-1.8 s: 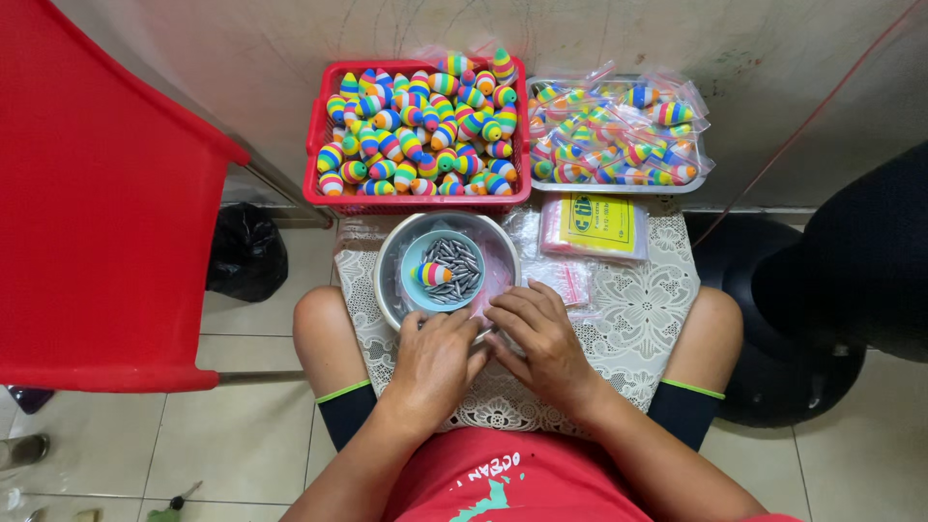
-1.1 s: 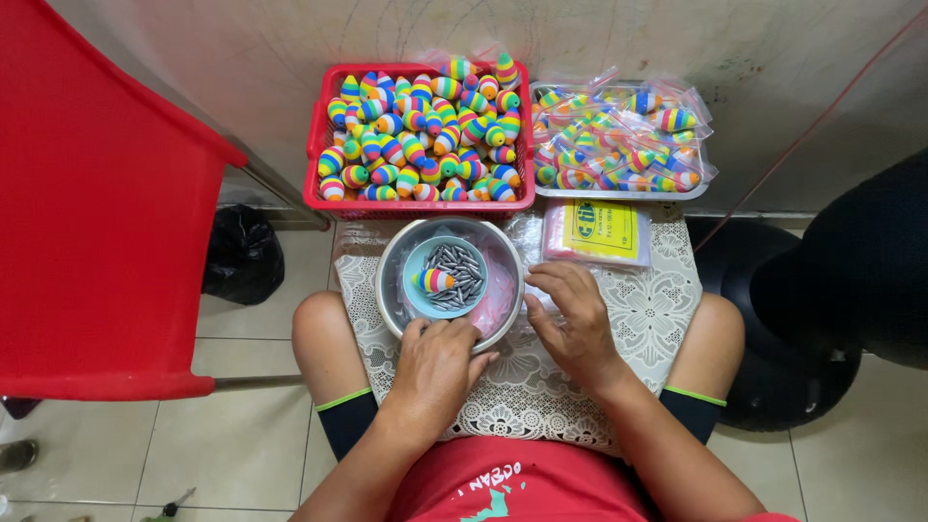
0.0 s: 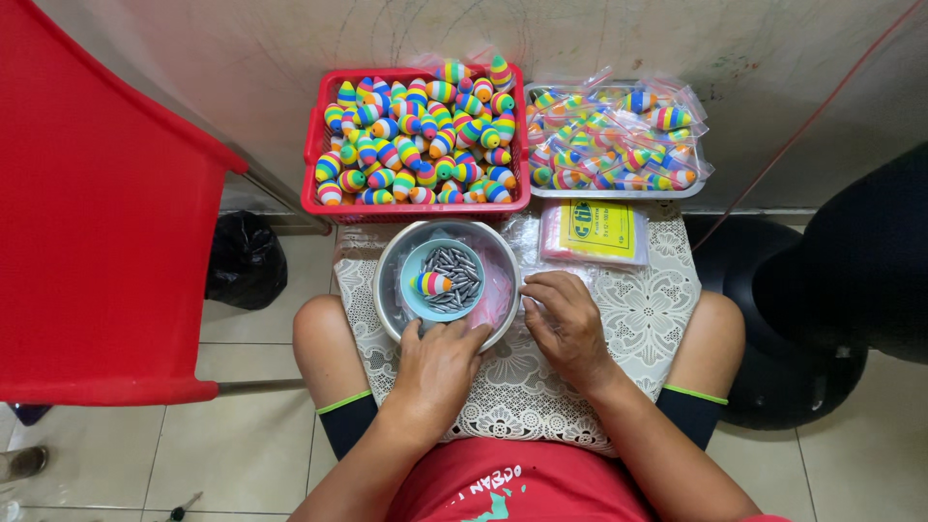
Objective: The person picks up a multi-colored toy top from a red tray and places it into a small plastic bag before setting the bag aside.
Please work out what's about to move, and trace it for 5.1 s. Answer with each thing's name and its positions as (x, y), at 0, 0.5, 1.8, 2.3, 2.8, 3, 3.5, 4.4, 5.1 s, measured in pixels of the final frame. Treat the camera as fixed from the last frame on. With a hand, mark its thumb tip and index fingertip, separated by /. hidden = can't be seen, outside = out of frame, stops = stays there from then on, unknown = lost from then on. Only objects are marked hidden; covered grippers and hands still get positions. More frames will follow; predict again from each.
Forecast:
small clear zip bag: hidden hidden (454, 305) (468, 311) (468, 314) (468, 305) (472, 307) (476, 313) (475, 316)
left hand: (479, 356)/(488, 333) (477, 357)/(475, 338) (443, 300)/(441, 289) (467, 316)/(448, 273) (457, 315)/(460, 304) (446, 305)/(439, 282) (462, 318)/(457, 304) (450, 314)/(452, 324) (471, 326)/(452, 275)
right hand: (526, 301)/(521, 291) (528, 301)/(523, 292) (527, 298)/(521, 281) (481, 297)/(477, 298) (478, 305)/(475, 307) (488, 296)/(482, 297) (494, 287)/(495, 312) (495, 283)/(494, 304) (480, 300)/(503, 334)

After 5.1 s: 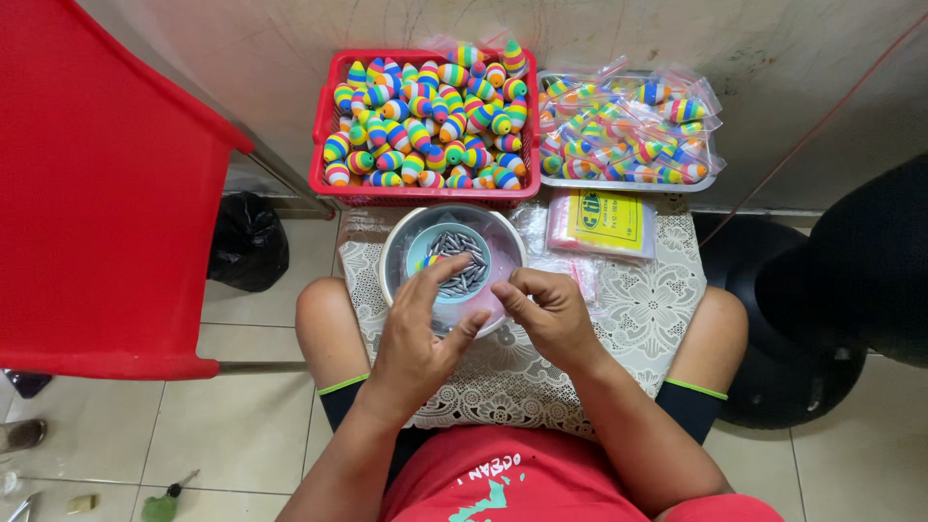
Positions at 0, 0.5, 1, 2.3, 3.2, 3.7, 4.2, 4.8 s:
left hand: (485, 309)/(466, 258) (489, 296)/(490, 291) (494, 312)/(501, 284) (483, 302)/(484, 301) (483, 310)/(487, 313) (472, 305)/(472, 303) (464, 297)/(470, 297) (461, 285)/(467, 287)
right hand: (492, 285)/(513, 320) (525, 310)/(530, 270) (500, 320)/(496, 306) (523, 305)/(524, 314) (509, 325)/(508, 319) (525, 312)/(520, 307) (517, 312)/(513, 298) (524, 307)/(518, 297)

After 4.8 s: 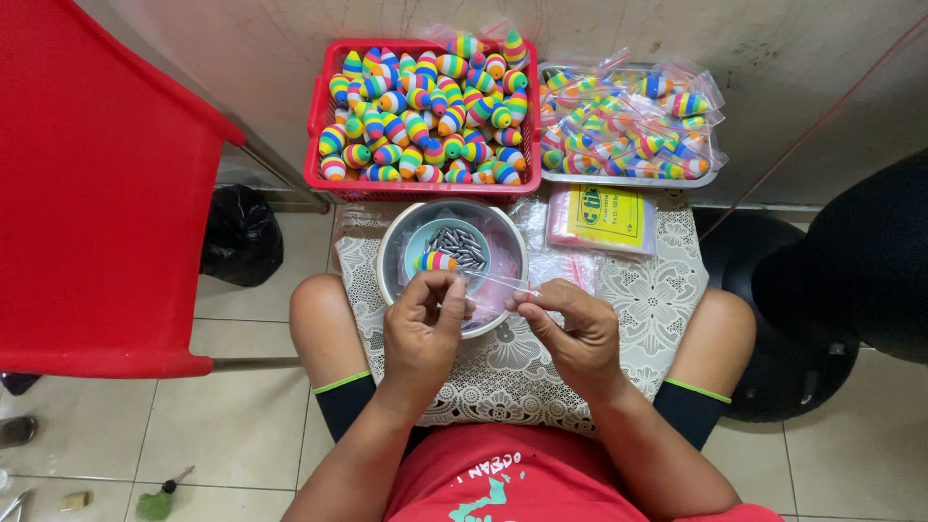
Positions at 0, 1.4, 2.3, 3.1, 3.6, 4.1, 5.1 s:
small clear zip bag: (490, 293) (487, 291) (494, 287) (486, 298) (473, 293) (463, 285) (434, 270)
left hand: (458, 283)/(464, 285) (451, 276)/(461, 272) (469, 286)/(473, 301) (503, 316)/(499, 273) (497, 305)/(490, 260) (482, 297)/(468, 264) (455, 285)/(435, 249)
right hand: (521, 306)/(516, 296) (519, 311)/(510, 297) (525, 301)/(519, 287) (491, 315)/(477, 303) (479, 304)/(466, 287) (472, 301)/(463, 299) (503, 185)/(504, 166)

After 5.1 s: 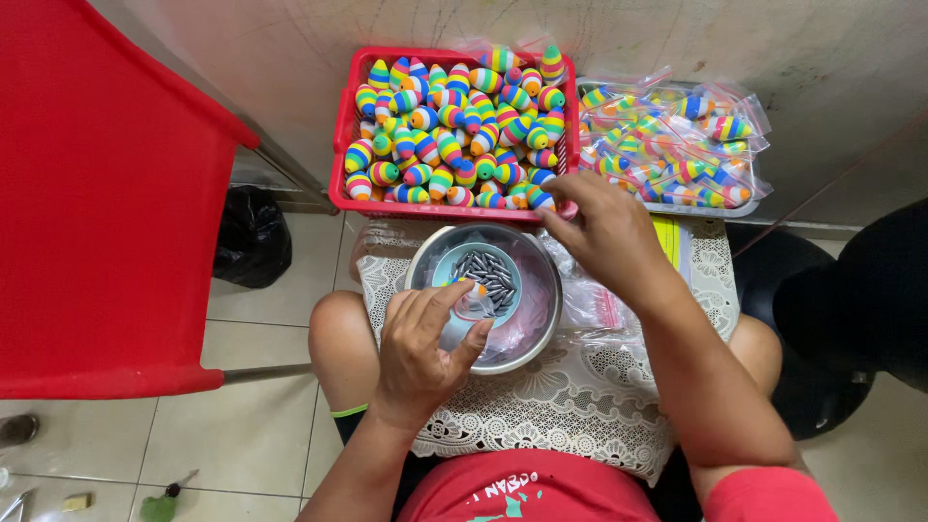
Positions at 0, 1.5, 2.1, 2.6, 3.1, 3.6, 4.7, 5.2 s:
small clear zip bag: (473, 304) (504, 314) (519, 331) (531, 313) (514, 312) (509, 314) (524, 323) (525, 328)
rainbow-striped toy top: (541, 199) (536, 285) (533, 304) (520, 316) (498, 305) (489, 308) (520, 327) (522, 337)
left hand: (495, 323)/(474, 281) (526, 329)/(498, 278) (545, 334)/(532, 283) (548, 329)/(536, 272) (523, 324)/(499, 270) (507, 314)/(505, 289) (523, 316)/(520, 307) (519, 318)/(519, 313)
right hand: (543, 212)/(545, 191) (547, 292)/(556, 267) (548, 319)/(560, 295) (542, 315)/(550, 317) (544, 333)/(529, 332) (544, 330)/(525, 326) (546, 315)/(541, 310) (547, 317)/(530, 315)

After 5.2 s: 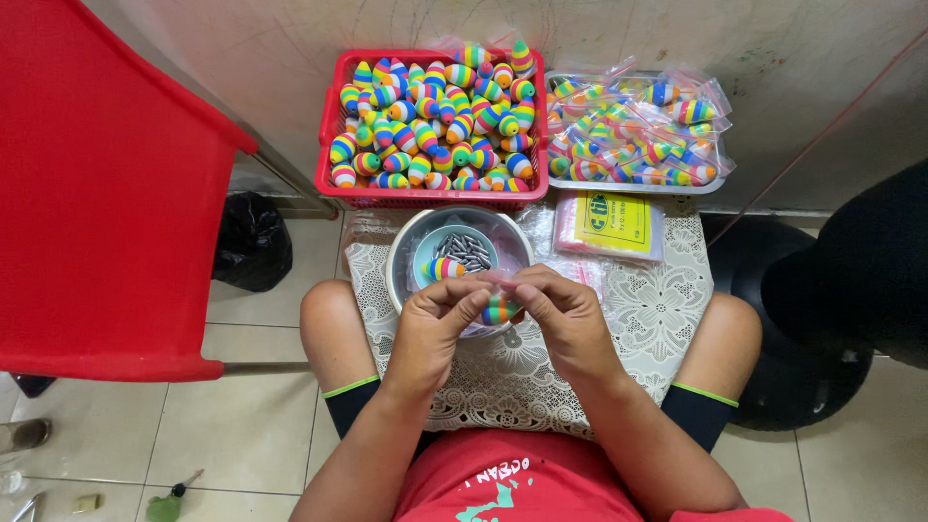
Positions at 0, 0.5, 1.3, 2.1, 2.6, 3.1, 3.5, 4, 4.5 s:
small clear zip bag: (497, 299) (493, 292) (497, 299) (486, 307) (488, 311) (488, 315) (482, 313) (473, 310) (494, 326)
rainbow-striped toy top: (497, 309) (493, 302) (497, 306) (481, 308) (483, 314) (486, 323) (481, 321) (468, 317) (490, 331)
left hand: (491, 289)/(492, 285) (499, 291)/(501, 287) (488, 290)/(494, 288) (503, 298)/(501, 304) (498, 300)/(498, 308) (481, 294)/(480, 304) (476, 290)/(477, 300) (462, 284)/(463, 294) (479, 304)/(480, 313)
right hand: (517, 287)/(502, 286) (508, 294)/(500, 287) (512, 294)/(504, 287) (503, 311)/(502, 306) (501, 313)/(505, 314) (503, 320)/(505, 320) (502, 319)/(502, 319) (499, 321)/(496, 318) (523, 340)/(528, 340)

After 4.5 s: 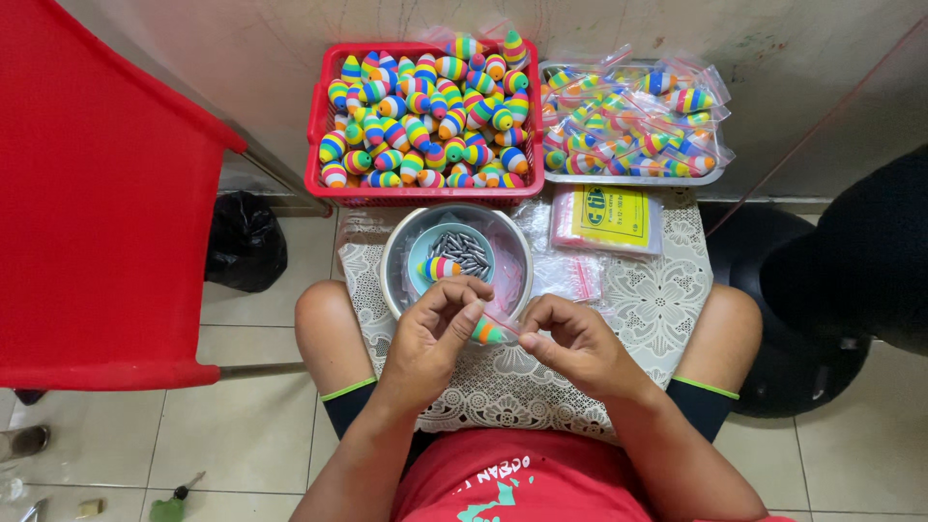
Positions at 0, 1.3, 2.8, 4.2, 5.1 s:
small clear zip bag: (492, 326) (718, 118) (685, 87) hidden (694, 110)
rainbow-striped toy top: (487, 331) (720, 116) hidden hidden (694, 111)
left hand: (476, 304)/(477, 313) (442, 293)/(444, 289) (443, 279)/(446, 277) (410, 275)/(410, 273) (427, 304)/(424, 302)
right hand: (521, 340)/(526, 339) (747, 121)/(741, 116) (670, 95)/(677, 86) (641, 116)/(659, 75) (497, 329)/(508, 290)

